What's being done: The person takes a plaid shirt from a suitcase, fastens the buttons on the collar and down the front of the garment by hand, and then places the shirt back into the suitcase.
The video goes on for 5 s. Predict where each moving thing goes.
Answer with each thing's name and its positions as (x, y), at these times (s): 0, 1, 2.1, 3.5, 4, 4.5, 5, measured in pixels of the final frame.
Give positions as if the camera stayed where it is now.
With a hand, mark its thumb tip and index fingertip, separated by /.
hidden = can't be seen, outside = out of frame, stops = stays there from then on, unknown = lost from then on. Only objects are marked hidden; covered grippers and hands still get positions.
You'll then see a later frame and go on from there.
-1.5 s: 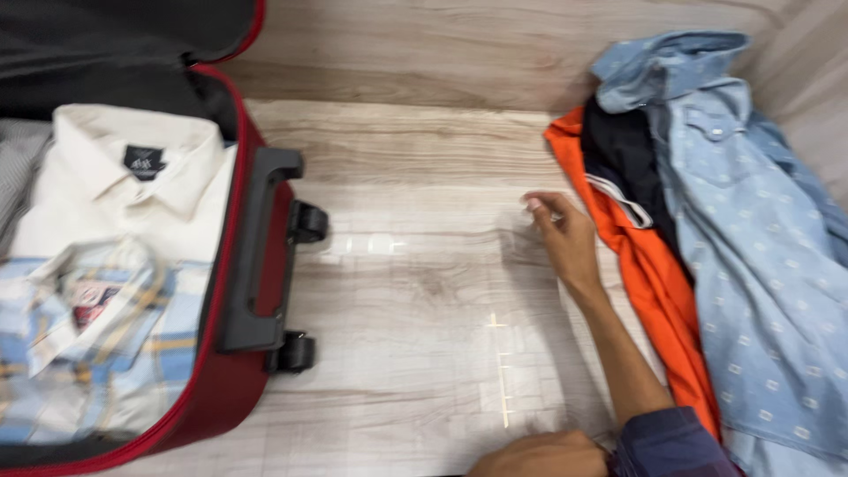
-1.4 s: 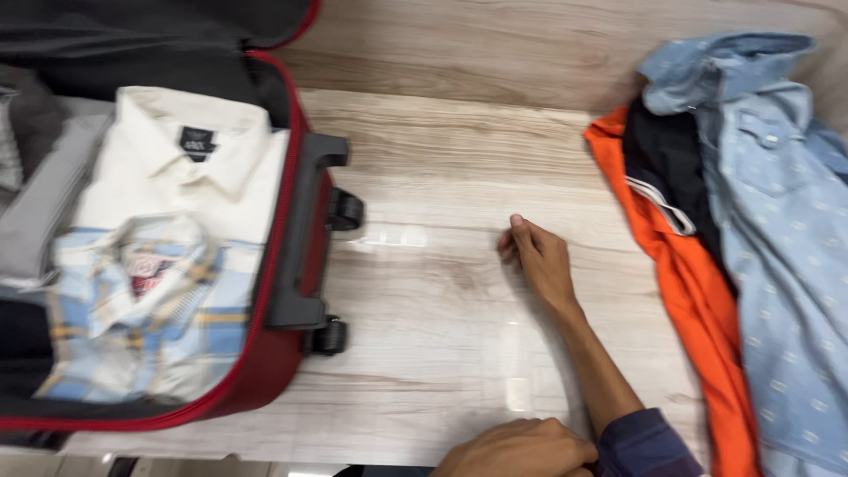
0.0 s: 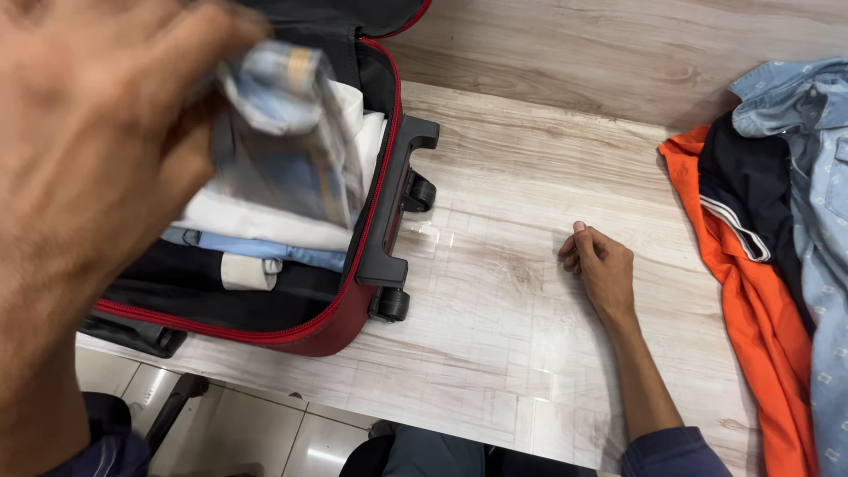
blue and white plaid shirt: (281, 139) (553, 297) (570, 238) stops
left hand: (235, 119)/(225, 70) (551, 284)/(530, 240) (560, 219)/(562, 187) (579, 218)/(575, 214) (579, 224)/(578, 219) (586, 229)/(590, 221) (590, 240)/(598, 229)
right hand: (578, 224)/(564, 252) (657, 232)/(638, 229) (620, 238)/(609, 228) (598, 241)/(595, 232) (587, 236)/(591, 235) (588, 236)/(592, 232) (599, 239)/(610, 225)

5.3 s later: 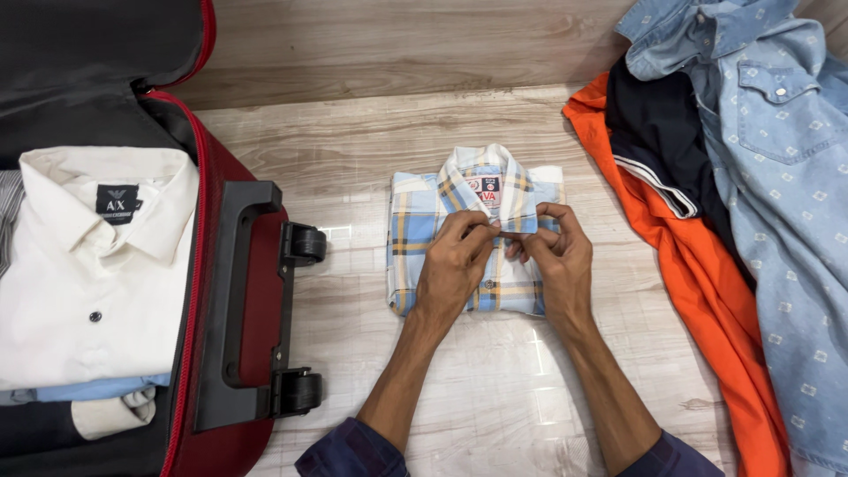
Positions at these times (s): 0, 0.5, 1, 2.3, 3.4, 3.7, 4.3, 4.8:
blue and white plaid shirt: (477, 238) (478, 242) (475, 243) (478, 197) stops
left hand: (494, 241)/(497, 230) (491, 228)/(496, 219) (501, 253)/(469, 256) (484, 233)/(476, 228) (489, 235)/(485, 227) (486, 234)/(481, 228) (441, 209)/(444, 196) (432, 212)/(406, 177)
right hand: (526, 235)/(527, 212) (539, 236)/(541, 200) (528, 229)/(539, 187) (489, 244)/(492, 231) (487, 240)/(494, 235) (488, 240)/(490, 231) (544, 211)/(551, 188) (549, 219)/(554, 199)

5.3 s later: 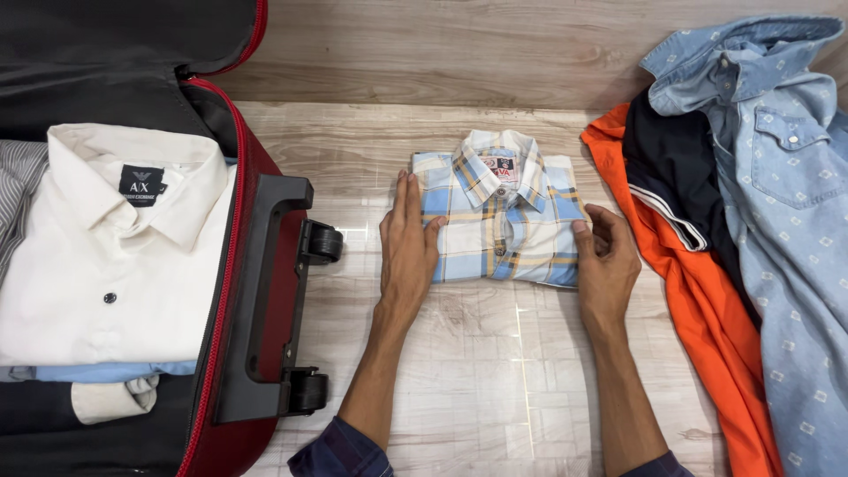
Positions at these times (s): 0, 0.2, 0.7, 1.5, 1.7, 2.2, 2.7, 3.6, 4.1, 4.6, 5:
blue and white plaid shirt: (498, 215) (491, 217) (494, 272) (516, 315) (596, 352) (548, 280) (495, 312) (495, 292) (499, 278) (496, 260) (497, 255)
left hand: (438, 218)/(413, 179) (432, 214)/(404, 178) (431, 242)/(406, 199) (420, 292)/(441, 281) (430, 307)/(447, 305) outside (450, 235)/(431, 190) (476, 225)/(476, 208) (492, 213)/(487, 210) (494, 221)/(488, 214) (496, 224)/(491, 219)
right hand: (575, 225)/(586, 212) (565, 228)/(575, 206) (565, 254)/(582, 227) (625, 290)/(622, 269) (770, 322)/(757, 296) outside (550, 227)/(565, 197) (510, 217)/(506, 202) (503, 225)/(504, 217) stops

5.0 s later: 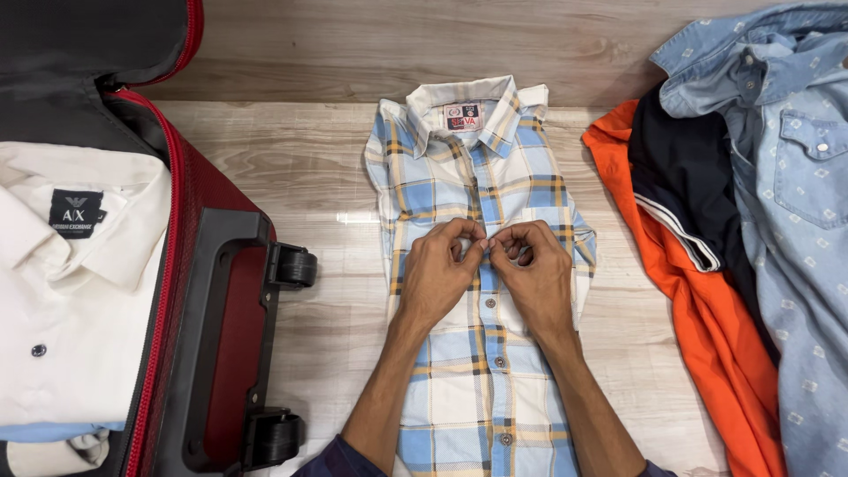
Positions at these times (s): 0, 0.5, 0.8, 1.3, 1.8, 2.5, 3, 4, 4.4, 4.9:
blue and white plaid shirt: (485, 281) (484, 284) (487, 296) (486, 313) (482, 300) (487, 300) (484, 301) (487, 307) (488, 329) (515, 402)
left hand: (484, 247)/(479, 241) (474, 226)/(476, 235) (494, 251)/(478, 268) (488, 260)/(479, 256) (476, 272)/(472, 262) (484, 274)/(476, 267) (481, 269)/(479, 268) (404, 255)/(389, 247) (421, 320)/(411, 312) (400, 236)/(376, 207)
right hand: (493, 245)/(498, 240) (524, 226)/(504, 232) (556, 211)/(519, 224) (484, 303)/(492, 299) (493, 282)/(497, 267) (493, 281)/(499, 279) (500, 276)/(493, 273) (549, 271)/(577, 254) (571, 300)/(585, 294) (720, 266)/(739, 221)

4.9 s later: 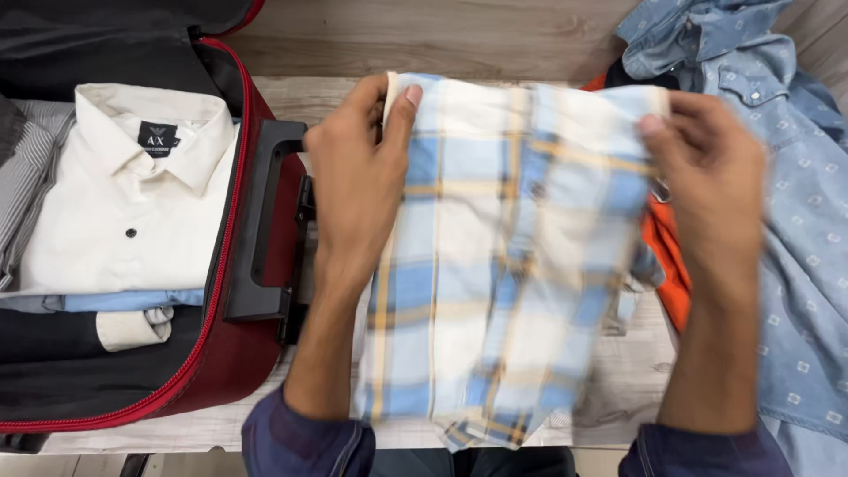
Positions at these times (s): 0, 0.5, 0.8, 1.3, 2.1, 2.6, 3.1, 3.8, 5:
blue and white plaid shirt: (504, 252) (494, 276) (494, 274) (498, 275) (497, 261) stops
left hand: (419, 111)/(400, 101) (463, 242)/(448, 204) (455, 228)/(447, 203) (464, 182)/(459, 179) (472, 187)/(470, 182) (467, 183)/(466, 181) (476, 189)/(464, 205) (474, 200)/(463, 193) (469, 213)/(466, 204)
right hand: (647, 135)/(662, 108) (494, 241)/(507, 203) (499, 231)/(509, 199) (485, 188)/(480, 181) (480, 188)/(484, 186) (484, 182)/(476, 184) (521, 160)/(511, 143) (476, 217)/(482, 204) (477, 218)/(485, 212)

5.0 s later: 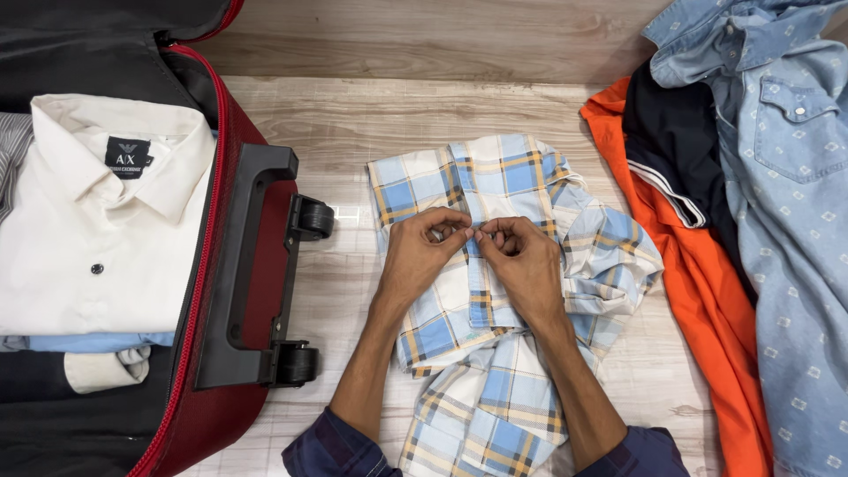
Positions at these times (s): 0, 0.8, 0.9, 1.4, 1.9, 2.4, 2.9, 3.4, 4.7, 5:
blue and white plaid shirt: (498, 291) (500, 288) (499, 288) (500, 290) (497, 293) (495, 296) (500, 302) (513, 332) (485, 290) (463, 285)
left hand: (470, 235)/(467, 224) (472, 233)/(469, 224) (472, 233)/(470, 220) (452, 232)/(477, 213) (446, 233)/(474, 215) (412, 212)/(416, 181) (397, 203)/(391, 196) (519, 273)/(539, 261) (466, 218)/(468, 185) (421, 252)/(443, 231)
right hand: (479, 239)/(488, 232) (497, 223)/(482, 229) (515, 213)/(488, 224) (464, 249)/(488, 233) (515, 225)/(507, 225) (480, 230)/(487, 206) (488, 234)/(493, 225) (542, 275)/(545, 243) (584, 263)/(565, 231) (531, 187)/(529, 155)

